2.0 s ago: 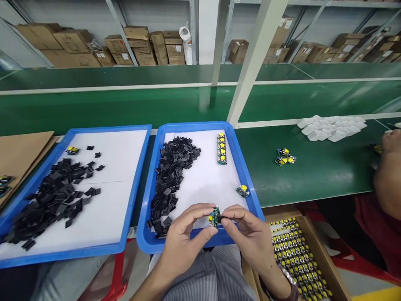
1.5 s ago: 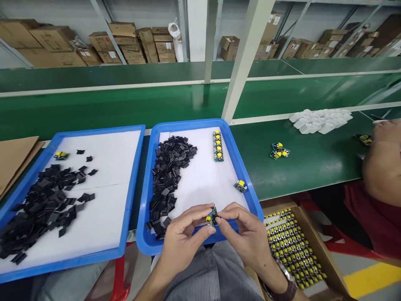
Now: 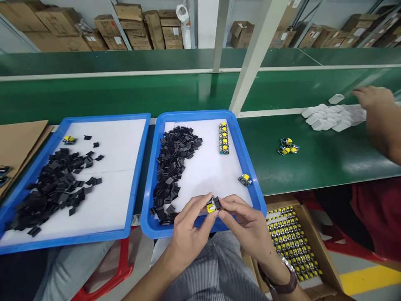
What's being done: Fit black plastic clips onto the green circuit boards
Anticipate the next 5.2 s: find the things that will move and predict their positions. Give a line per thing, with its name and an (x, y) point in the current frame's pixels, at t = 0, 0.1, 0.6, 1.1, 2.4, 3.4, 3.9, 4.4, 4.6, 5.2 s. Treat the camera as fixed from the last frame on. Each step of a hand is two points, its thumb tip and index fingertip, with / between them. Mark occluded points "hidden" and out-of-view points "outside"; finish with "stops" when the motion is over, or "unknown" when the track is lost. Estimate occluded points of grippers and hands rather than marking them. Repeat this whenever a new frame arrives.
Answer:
green circuit board with yellow transformer: (212, 206) (211, 206) (211, 206) (271, 168) (279, 158) stops
green circuit board with yellow transformer: (246, 180) (246, 180) (246, 180) (246, 180) (212, 219) (204, 213) (199, 211) (184, 210) (189, 212) (196, 204)
black plastic clip: hidden hidden hidden hidden hidden (197, 178) (199, 178) (204, 194) (208, 199) (219, 201)
left hand: (212, 213)/(214, 195) (212, 214)/(214, 196) (212, 213)/(213, 198) (217, 213)/(216, 195) (215, 223)/(216, 206) (207, 217)/(210, 199) (203, 212)/(209, 198) (196, 200)/(199, 191) (205, 203)/(208, 199) (206, 207)/(206, 190)
right hand: (222, 215)/(217, 204) (221, 215)/(217, 205) (216, 221)/(211, 209) (274, 163)/(271, 171) (181, 174)/(184, 171) (201, 177)/(192, 176) (199, 182)/(197, 176) (207, 191)/(203, 187) (213, 201)/(207, 192) (224, 202)/(219, 202)

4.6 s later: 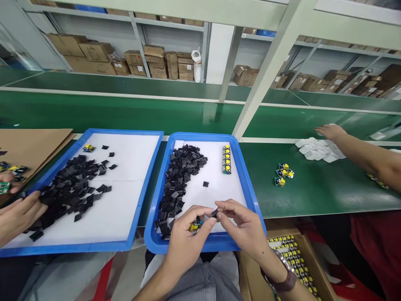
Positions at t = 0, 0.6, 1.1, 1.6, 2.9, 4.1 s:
green circuit board with yellow transformer: (196, 225) (204, 217) (210, 215) (213, 220) (215, 223) (265, 188)
black plastic clip: (214, 213) (224, 216) (220, 216) (217, 221) (216, 223) hidden
left hand: (212, 217)/(214, 213) (213, 221)/(212, 204) (209, 221)/(212, 207) (212, 229)/(214, 213) (211, 230)/(219, 217) (216, 217)/(222, 200)
right hand: (219, 216)/(214, 207) (229, 218)/(225, 218) (226, 219)/(223, 216) (220, 222)/(217, 220) (215, 220)/(216, 222) (270, 188)/(265, 192)

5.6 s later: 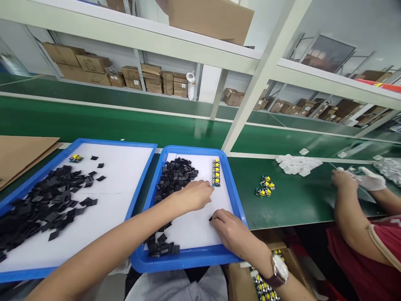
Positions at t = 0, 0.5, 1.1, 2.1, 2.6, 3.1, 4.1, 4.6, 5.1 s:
green circuit board with yellow transformer: (216, 162) (223, 166) (214, 193) hidden hidden hidden (213, 218) (213, 218) (218, 213)
green circuit board with yellow transformer: (216, 182) (215, 175) (195, 232) hidden hidden hidden (209, 198) (216, 201) (216, 201)
green circuit board with yellow transformer: (216, 166) (221, 168) (205, 199) (226, 200) hidden hidden hidden (233, 215) (233, 214)
green circuit board with yellow transformer: (216, 171) (219, 170) (202, 211) (211, 204) (213, 195) (218, 198) (231, 206) stops
green circuit board with yellow transformer: (216, 176) (217, 173) (198, 221) (207, 209) (211, 203) (209, 203) (229, 198) stops
black plastic clip: (211, 218) (215, 220) (215, 220) (215, 220) (215, 220) (215, 220) hidden hidden (239, 225)
left hand: (209, 200)/(212, 195) (219, 181)/(217, 180) (210, 193)/(208, 203) (223, 190)/(218, 200) (217, 185)/(215, 198) (211, 177)/(217, 192) (208, 209)/(218, 193) (212, 223)/(222, 197) (219, 219)/(224, 197)
right hand: (218, 225)/(212, 229) (233, 193)/(232, 179) (213, 198)/(211, 192) (217, 198)/(208, 192) (214, 198)/(208, 190) (209, 207)/(201, 200) (220, 220)/(222, 216) (230, 225)/(228, 227) (241, 228)/(235, 227)

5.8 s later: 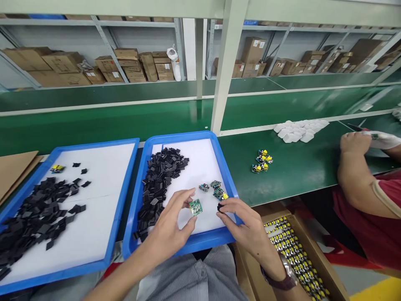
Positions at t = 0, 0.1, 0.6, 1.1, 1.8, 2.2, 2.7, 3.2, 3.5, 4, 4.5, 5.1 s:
green circuit board with yellow transformer: (195, 207) (194, 214) (185, 222) (187, 219) (190, 221) (194, 220) (195, 225) (195, 226) (194, 225) (196, 225) (194, 229) (194, 228)
black plastic clip: (220, 207) (218, 207) (202, 217) (198, 219) (199, 225) (202, 221) (200, 224) (198, 225) (198, 224) (201, 226) stops
left hand: (193, 215)/(197, 191) (192, 221)/(191, 198) (192, 227)/(196, 216) (195, 223)/(200, 227) (196, 229)/(194, 211) (192, 228)/(190, 209) (196, 232)/(199, 217) (196, 232)/(201, 218) (195, 232)/(201, 218) (196, 234)/(201, 218) stops
right hand: (222, 214)/(220, 213) (219, 214)/(218, 212) (206, 218)/(202, 217) (206, 223)/(196, 220) (204, 224)/(199, 222) (205, 222)/(202, 218) (203, 227)/(199, 225) (204, 225)/(199, 225) (203, 225)/(199, 226) (202, 226)/(199, 223) (201, 226)/(201, 231) (202, 226)/(202, 225)

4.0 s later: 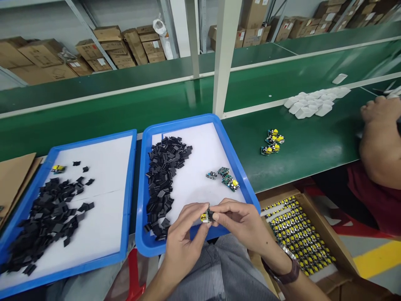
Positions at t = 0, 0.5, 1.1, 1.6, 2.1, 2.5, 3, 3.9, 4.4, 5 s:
green circuit board with yellow transformer: (206, 217) (206, 221) (207, 220) (203, 219) (203, 230) (203, 224) (202, 224) (264, 141) (262, 135) (262, 135)
green circuit board with yellow transformer: (212, 175) (212, 175) (212, 175) (212, 175) (212, 175) (212, 175) (212, 175) (212, 175) (214, 174) (208, 207)
black plastic clip: (211, 216) (211, 216) (211, 217) (208, 216) (210, 229) (208, 222) (201, 221) hidden hidden hidden
left hand: (206, 224)/(210, 208) (206, 226)/(212, 213) (207, 226)/(210, 210) (208, 226)/(206, 208) (210, 239)/(209, 218) (209, 232)/(206, 213) (205, 226)/(204, 214) (210, 212)/(216, 200) (205, 182)/(214, 172) (205, 212)/(208, 204)
right hand: (213, 216)/(208, 214) (211, 216)/(212, 220) (212, 217)/(212, 215) (211, 216)/(209, 213) (212, 230)/(216, 225) (211, 226)/(211, 220) (208, 233)/(198, 222) (257, 142)/(267, 129) (221, 190)/(213, 173) (217, 197)/(206, 186)

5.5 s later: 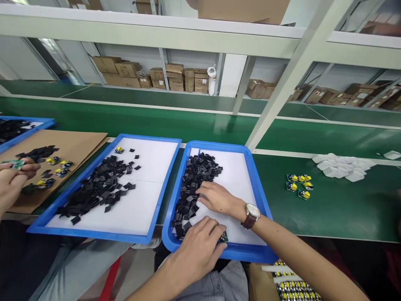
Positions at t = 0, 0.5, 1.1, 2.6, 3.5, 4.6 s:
green circuit board with yellow transformer: (223, 237) (219, 227) (221, 216) (227, 218) (227, 220) (227, 223)
black plastic clip: hidden (217, 197) (225, 212) (233, 223) (231, 222) (229, 225)
left hand: (224, 244)/(227, 233) (217, 232)/(223, 223) (222, 218)/(224, 213) (223, 225)/(224, 209) (225, 228)/(226, 216) (228, 234)/(229, 218)
right hand: (201, 197)/(197, 198) (219, 198)/(213, 194) (228, 213)/(227, 211) (236, 225)/(235, 222) (235, 228)/(233, 223) (231, 228)/(229, 226)

